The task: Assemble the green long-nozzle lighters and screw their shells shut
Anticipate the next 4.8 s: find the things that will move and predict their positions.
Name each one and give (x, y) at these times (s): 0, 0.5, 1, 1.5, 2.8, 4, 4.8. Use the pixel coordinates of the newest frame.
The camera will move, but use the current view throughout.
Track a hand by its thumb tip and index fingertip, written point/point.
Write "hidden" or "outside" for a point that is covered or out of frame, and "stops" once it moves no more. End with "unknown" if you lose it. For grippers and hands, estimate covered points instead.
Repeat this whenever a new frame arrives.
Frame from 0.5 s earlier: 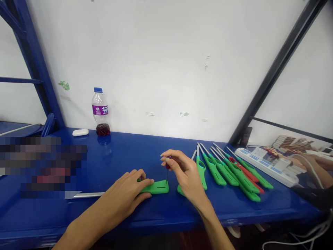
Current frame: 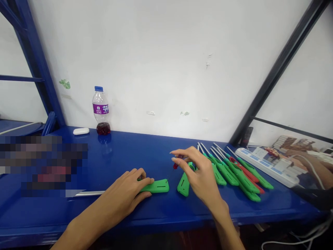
green long-nozzle lighter: (144, 187) (144, 188) (143, 187) (144, 187) (143, 188) (147, 184) (138, 182)
small purple and red screwdriver: (176, 165) (176, 166) (174, 168) (177, 165) (172, 166) (175, 153) (119, 160)
left hand: (149, 191)/(156, 183) (149, 191)/(156, 182) (149, 191)/(156, 182) (150, 190)/(156, 183) (149, 191)/(156, 183) (134, 187)/(158, 178) (117, 164)/(125, 162)
right hand: (178, 158)/(171, 153) (178, 158)/(168, 149) (173, 163)/(166, 156) (178, 156)/(173, 153) (172, 161)/(164, 153) (180, 153)/(176, 153) (127, 201)/(129, 182)

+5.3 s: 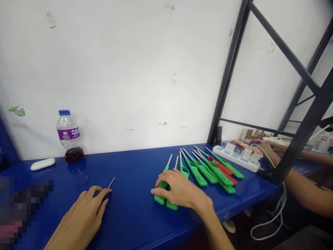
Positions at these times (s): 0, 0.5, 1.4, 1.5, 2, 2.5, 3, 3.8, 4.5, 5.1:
green long-nozzle lighter: (163, 185) (167, 179) (167, 179) (167, 179) (167, 179) (167, 179) (167, 179) (167, 179) (161, 175) (90, 221)
small purple and red screwdriver: (106, 191) (104, 197) (104, 197) (104, 197) (104, 197) (104, 197) (104, 197) (104, 197) (104, 197) (124, 191)
green long-nozzle lighter: (219, 173) (218, 173) (218, 173) (218, 169) (230, 163) (238, 168) (240, 169) (245, 173) (243, 174) (241, 176)
left hand: (107, 196)/(112, 191) (174, 234)/(170, 186) (210, 185)/(203, 172) (218, 187)/(210, 170) (226, 187)/(220, 172) (224, 186)/(217, 169) (176, 159)/(163, 149) (164, 162)/(157, 157) (163, 165)/(160, 160) (108, 179)/(109, 177)

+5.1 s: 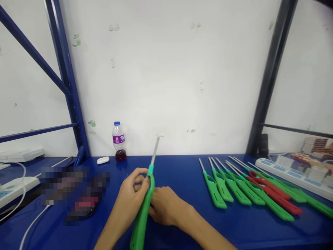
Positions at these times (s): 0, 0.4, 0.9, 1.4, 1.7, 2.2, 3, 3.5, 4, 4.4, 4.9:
green long-nozzle lighter: (145, 205) (140, 210) (158, 192) (162, 197) (164, 201) stops
small purple and red screwdriver: (159, 190) (170, 189) (198, 175) (200, 177) (196, 180) (198, 180) (190, 176) stops
left hand: (152, 176)/(151, 175) (136, 188)/(140, 183) (147, 197)/(151, 187) (158, 204)/(165, 193) (160, 205)/(169, 198) (159, 204)/(168, 198) (160, 205)/(167, 196) (161, 204)/(167, 196) stops
right hand: (144, 207)/(145, 202) (163, 203)/(170, 203) (189, 187)/(187, 172) (189, 173)/(192, 178) (193, 173)/(194, 172) (197, 173)/(195, 171) (184, 174)/(181, 167) (190, 169)/(184, 167) (191, 168)/(187, 166) stops

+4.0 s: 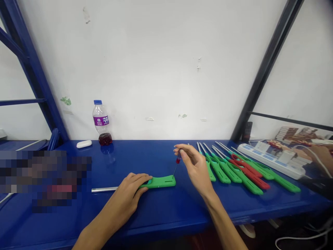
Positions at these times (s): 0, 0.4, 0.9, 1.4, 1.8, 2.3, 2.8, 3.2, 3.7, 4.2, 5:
small purple and red screwdriver: (178, 160) (177, 161) (178, 160) (178, 161) (178, 161) (178, 161) (178, 160) (178, 161) (178, 160) (188, 162) (184, 173)
right hand: (180, 151)/(175, 150) (178, 152)/(176, 150) (180, 151)/(177, 149) (179, 151)/(178, 150) (178, 152)/(178, 151) (179, 151)/(176, 149) (179, 151)/(176, 149) (179, 151)/(176, 150) (176, 153)/(175, 151) (180, 159)/(174, 160) (174, 175)/(174, 178)

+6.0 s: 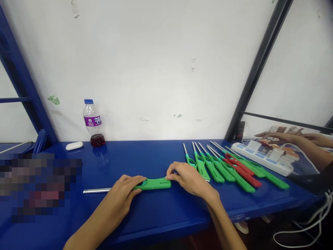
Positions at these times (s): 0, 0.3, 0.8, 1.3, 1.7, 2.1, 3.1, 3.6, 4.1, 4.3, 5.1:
green long-nozzle lighter: (145, 185) (145, 185) (145, 184) (143, 182) (142, 175) (153, 178) (148, 178) (152, 190) (148, 191) (145, 193) (145, 192)
small purple and red screwdriver: (182, 174) (182, 174) (179, 172) (196, 176) (181, 165) (191, 168) (191, 171) (204, 183) (167, 190) (169, 187) (176, 179)
left hand: (139, 186)/(147, 178) (137, 187)/(145, 178) (137, 186)/(144, 178) (138, 185)/(146, 177) (138, 180)/(143, 168) (129, 186)/(141, 176) (130, 190)/(137, 178) (133, 200)/(136, 207) (127, 190)/(132, 191) (127, 187)/(132, 187) (128, 191)/(132, 187)
right hand: (168, 175)/(168, 179) (168, 175)/(168, 179) (166, 172)/(167, 176) (173, 165)/(173, 171) (169, 157)/(171, 171) (169, 170)/(169, 178) (166, 165)/(163, 168) (174, 185)/(170, 181) (148, 203)/(151, 184) (142, 205)/(147, 189) (140, 200)/(146, 190)

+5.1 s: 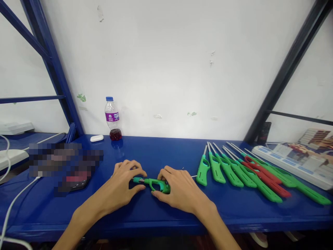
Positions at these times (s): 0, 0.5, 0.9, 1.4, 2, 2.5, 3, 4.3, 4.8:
green long-nozzle lighter: (159, 185) (158, 186) (157, 187) (158, 187) (159, 187) (156, 188) (161, 191) (166, 190) (165, 191)
left hand: (143, 182)/(146, 179) (138, 178)/(141, 180) (145, 181)/(148, 184) (146, 183)/(146, 187) (146, 183)/(146, 186) (145, 181)/(147, 185) (145, 183)/(147, 186) (155, 182)/(156, 187) (153, 180)/(154, 187)
right hand: (154, 192)/(160, 184) (153, 192)/(161, 184) (153, 193)/(159, 185) (156, 191)/(162, 188) (156, 189)/(162, 186) (152, 192)/(157, 186) (158, 169)/(162, 164) (180, 192)/(179, 192) (180, 191)/(180, 193)

